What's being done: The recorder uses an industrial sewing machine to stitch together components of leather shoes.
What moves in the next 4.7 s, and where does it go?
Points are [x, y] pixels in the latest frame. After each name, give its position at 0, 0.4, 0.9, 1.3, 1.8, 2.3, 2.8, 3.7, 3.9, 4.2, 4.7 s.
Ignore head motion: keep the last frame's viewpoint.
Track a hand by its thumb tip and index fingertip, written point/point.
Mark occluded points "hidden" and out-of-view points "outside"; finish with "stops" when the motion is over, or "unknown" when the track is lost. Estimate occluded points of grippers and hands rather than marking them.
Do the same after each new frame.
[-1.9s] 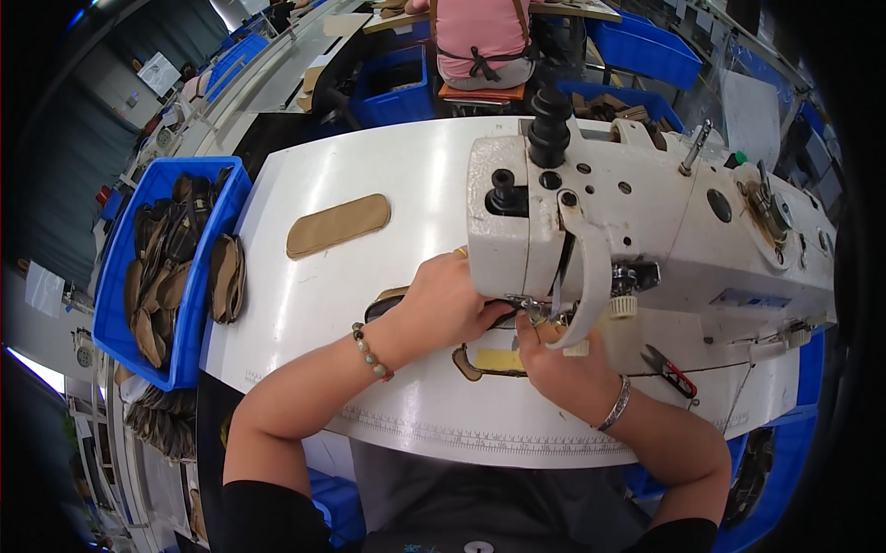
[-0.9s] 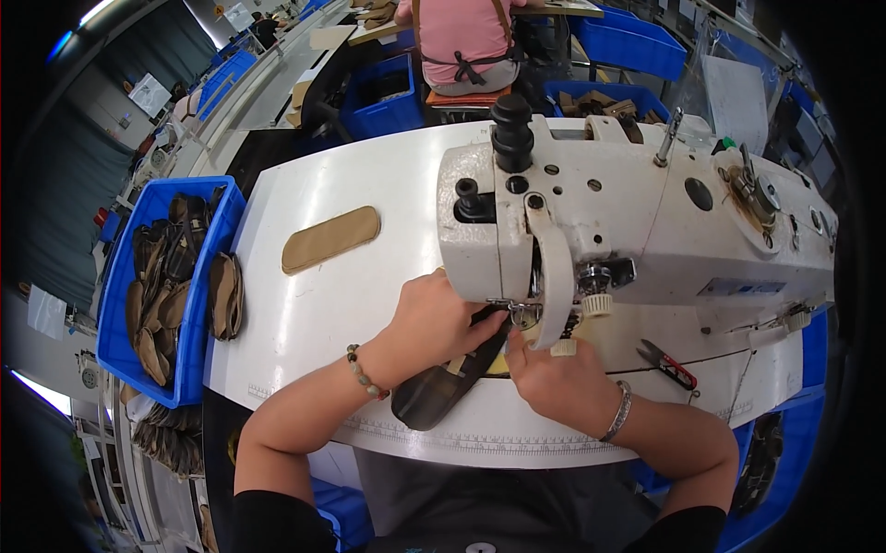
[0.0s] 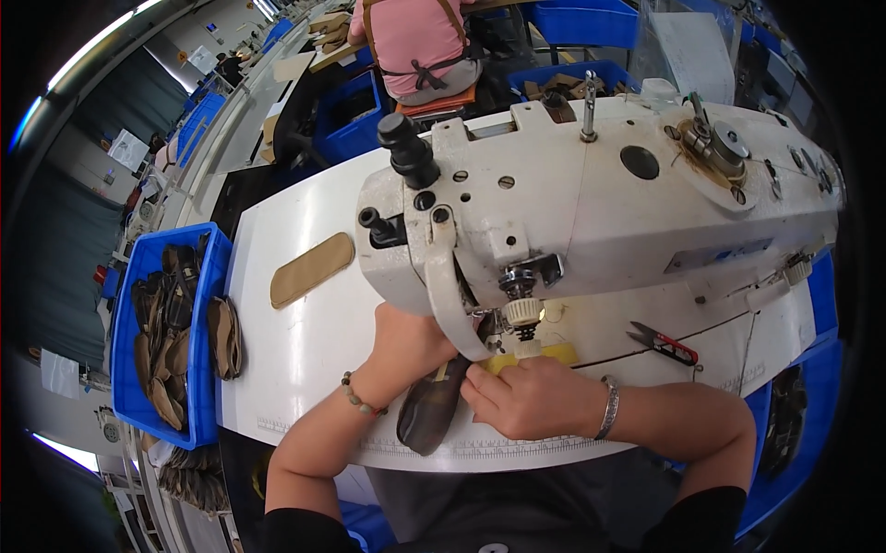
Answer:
dark plaid and tan oval workpiece: [439, 390] [444, 393] [454, 401] [463, 398] [463, 385] [458, 366] [456, 358] [460, 347] [464, 343] [466, 342] [472, 341]
left hand: [475, 322]/[462, 292] [476, 322]/[460, 297] [462, 354]/[476, 331] [457, 358]/[481, 327] [455, 444]/[477, 368] [468, 425]/[485, 385] [470, 417]/[492, 375] [480, 385]/[492, 362] [480, 385]/[494, 363] [477, 357]/[487, 334] [454, 349]/[467, 329]
right hand: [489, 400]/[478, 384] [486, 389]/[480, 372] [497, 402]/[502, 388] [502, 400]/[509, 386] [502, 402]/[508, 385] [500, 435]/[517, 435] [499, 435]/[515, 438] [501, 420]/[506, 403] [500, 420]/[508, 405] [498, 391]/[507, 384] [502, 351]/[505, 345]

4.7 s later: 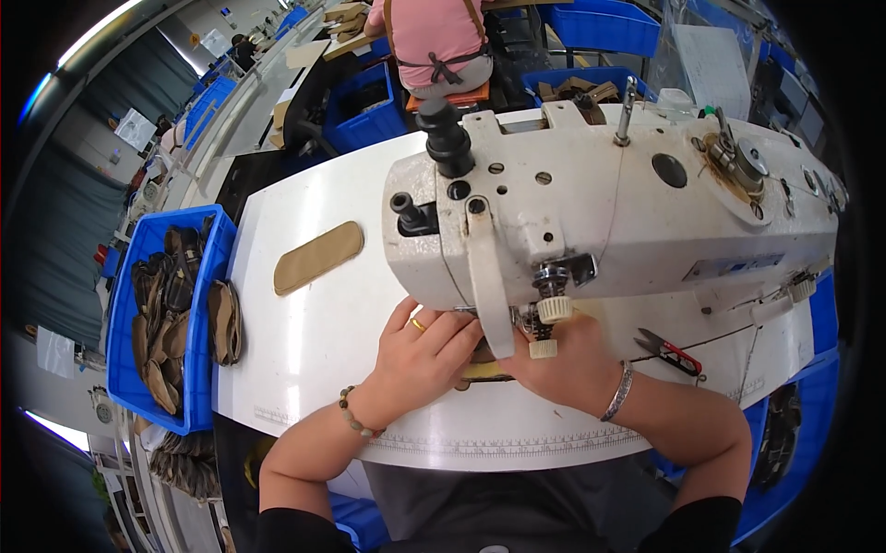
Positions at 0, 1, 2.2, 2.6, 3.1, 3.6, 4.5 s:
dark plaid and tan oval workpiece: [480, 339] [476, 329] [483, 334] [488, 333] [486, 327] [478, 315] [470, 304]
left hand: [462, 346]/[478, 326] [472, 341]/[446, 308] [489, 350]/[494, 334] [483, 354]/[489, 340] [488, 349]/[492, 336] [490, 321]/[494, 297] [494, 326]/[496, 299]
right hand: [510, 350]/[513, 344] [510, 347]/[517, 338] [523, 373]/[522, 359] [522, 389]/[507, 359] [521, 381]/[508, 355] [520, 359]/[511, 334] [512, 334]/[503, 331]

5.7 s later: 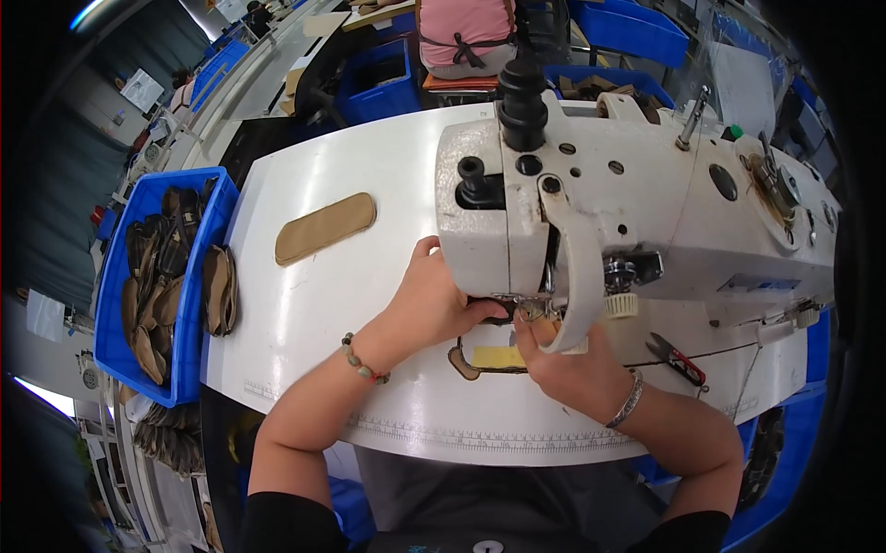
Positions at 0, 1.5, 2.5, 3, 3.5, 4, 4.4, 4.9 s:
dark plaid and tan oval workpiece: [485, 303] [432, 294] [426, 307] [420, 296] [428, 294] [442, 315] [422, 324] [423, 326]
left hand: [501, 316]/[508, 289] [499, 305]/[501, 271] [481, 336]/[488, 313] [473, 321]/[479, 309] [457, 314]/[477, 297] [470, 307]/[480, 295] [494, 326]/[501, 312] [476, 329]/[500, 311]
right hand: [544, 345]/[529, 321] [514, 373]/[505, 347] [516, 355]/[509, 337] [509, 332]/[519, 330] [508, 330]/[516, 325] [521, 339]/[517, 333] [521, 352]/[515, 341] [518, 367]/[510, 348]

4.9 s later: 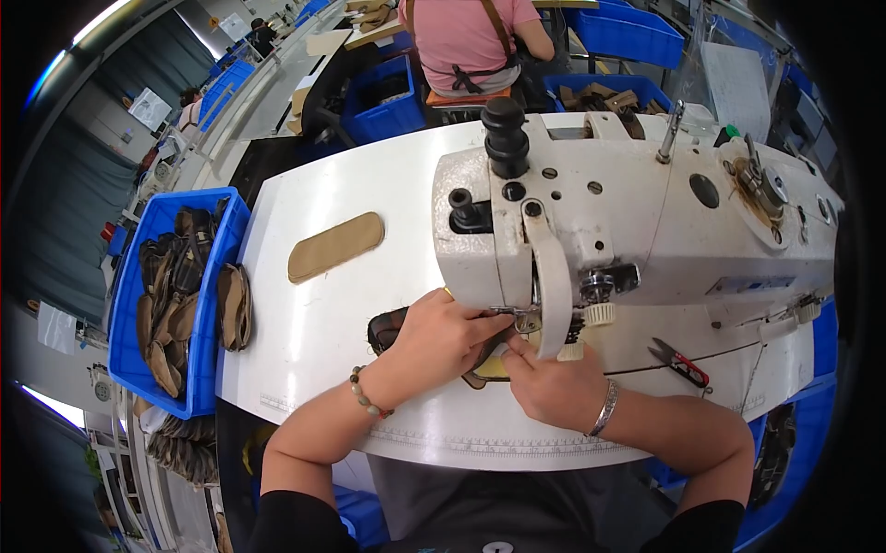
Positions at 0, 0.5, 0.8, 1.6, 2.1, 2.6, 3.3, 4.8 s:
dark plaid and tan oval workpiece: [429, 339] [427, 334] [429, 336] [452, 366] [450, 376] [458, 388] [461, 371] [479, 378]
left hand: [480, 340]/[502, 322] [486, 349]/[504, 328] [488, 341]/[502, 321] [496, 329]/[501, 321] [486, 332]/[494, 324] [495, 339]/[502, 326] [483, 313]/[488, 306] [487, 363]/[504, 346]
right hand: [522, 375]/[514, 357] [519, 383]/[511, 364] [523, 371]/[520, 354] [532, 364]/[519, 345] [527, 370]/[514, 355] [529, 367]/[521, 355] [523, 372]/[514, 353] [512, 402]/[529, 393]

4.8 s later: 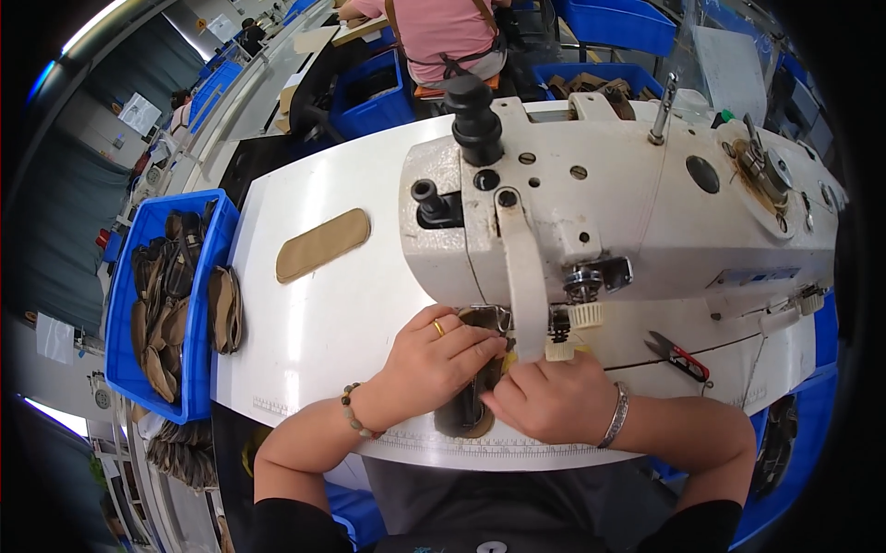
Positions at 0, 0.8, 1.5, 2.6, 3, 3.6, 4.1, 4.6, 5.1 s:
dark plaid and tan oval workpiece: [471, 376] [481, 380] [473, 365] [471, 327] [466, 317] [479, 314] [478, 320] [439, 297] [434, 289]
left hand: [479, 360]/[496, 343] [477, 383]/[512, 356] [479, 378]/[505, 357] [474, 378]/[487, 359] [483, 375]/[502, 363] [490, 341]/[496, 332] [475, 346]/[499, 328] [464, 369]/[496, 330] [474, 363]/[498, 325]
right hand: [505, 400]/[522, 392] [515, 417]/[523, 407] [514, 414]/[518, 391] [512, 394]/[521, 390] [509, 409]/[514, 389] [511, 378]/[511, 359] [512, 383]/[504, 356] [511, 382]/[503, 357] [510, 376]/[503, 353]

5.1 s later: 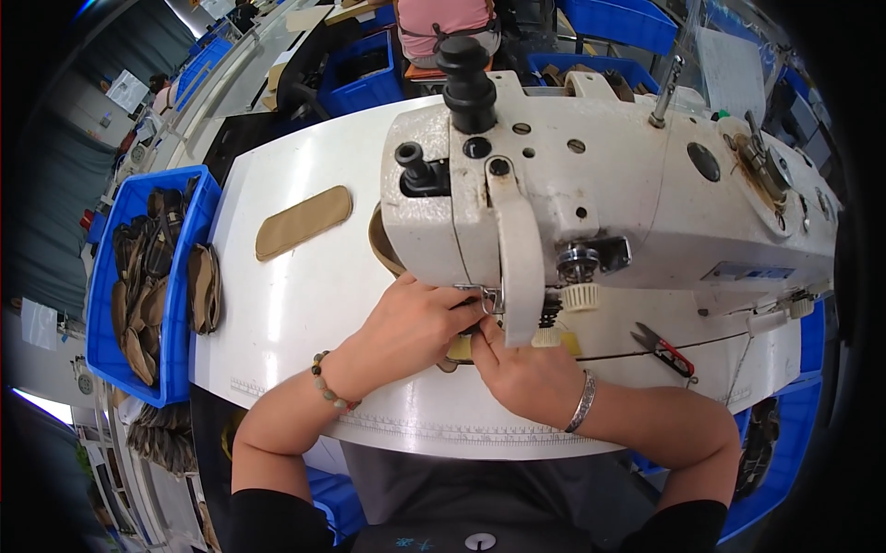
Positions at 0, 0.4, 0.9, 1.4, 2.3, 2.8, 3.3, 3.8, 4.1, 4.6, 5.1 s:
dark plaid and tan oval workpiece: [415, 270] [404, 271] [468, 303] [411, 262] [411, 260] [406, 262] [403, 277] [399, 274] [400, 280] [391, 273] [447, 393]
left hand: [455, 348]/[480, 309] [462, 333]/[474, 306] [447, 325]/[466, 304] [453, 311]/[470, 301] [459, 324]/[470, 311] [457, 327]/[471, 312] [457, 327]/[468, 308] [454, 328]/[478, 305] [459, 324]/[479, 307] [461, 303]/[470, 291] [480, 437]/[500, 430]
right hand: [491, 362]/[485, 339] [503, 350]/[492, 330] [503, 321]/[520, 327] [497, 321]/[502, 318] [500, 326]/[503, 323] [524, 341]/[503, 311] [505, 335]/[499, 323] [519, 342]/[513, 334] [516, 350]/[503, 325] [509, 350]/[497, 325] [480, 382]/[473, 339]

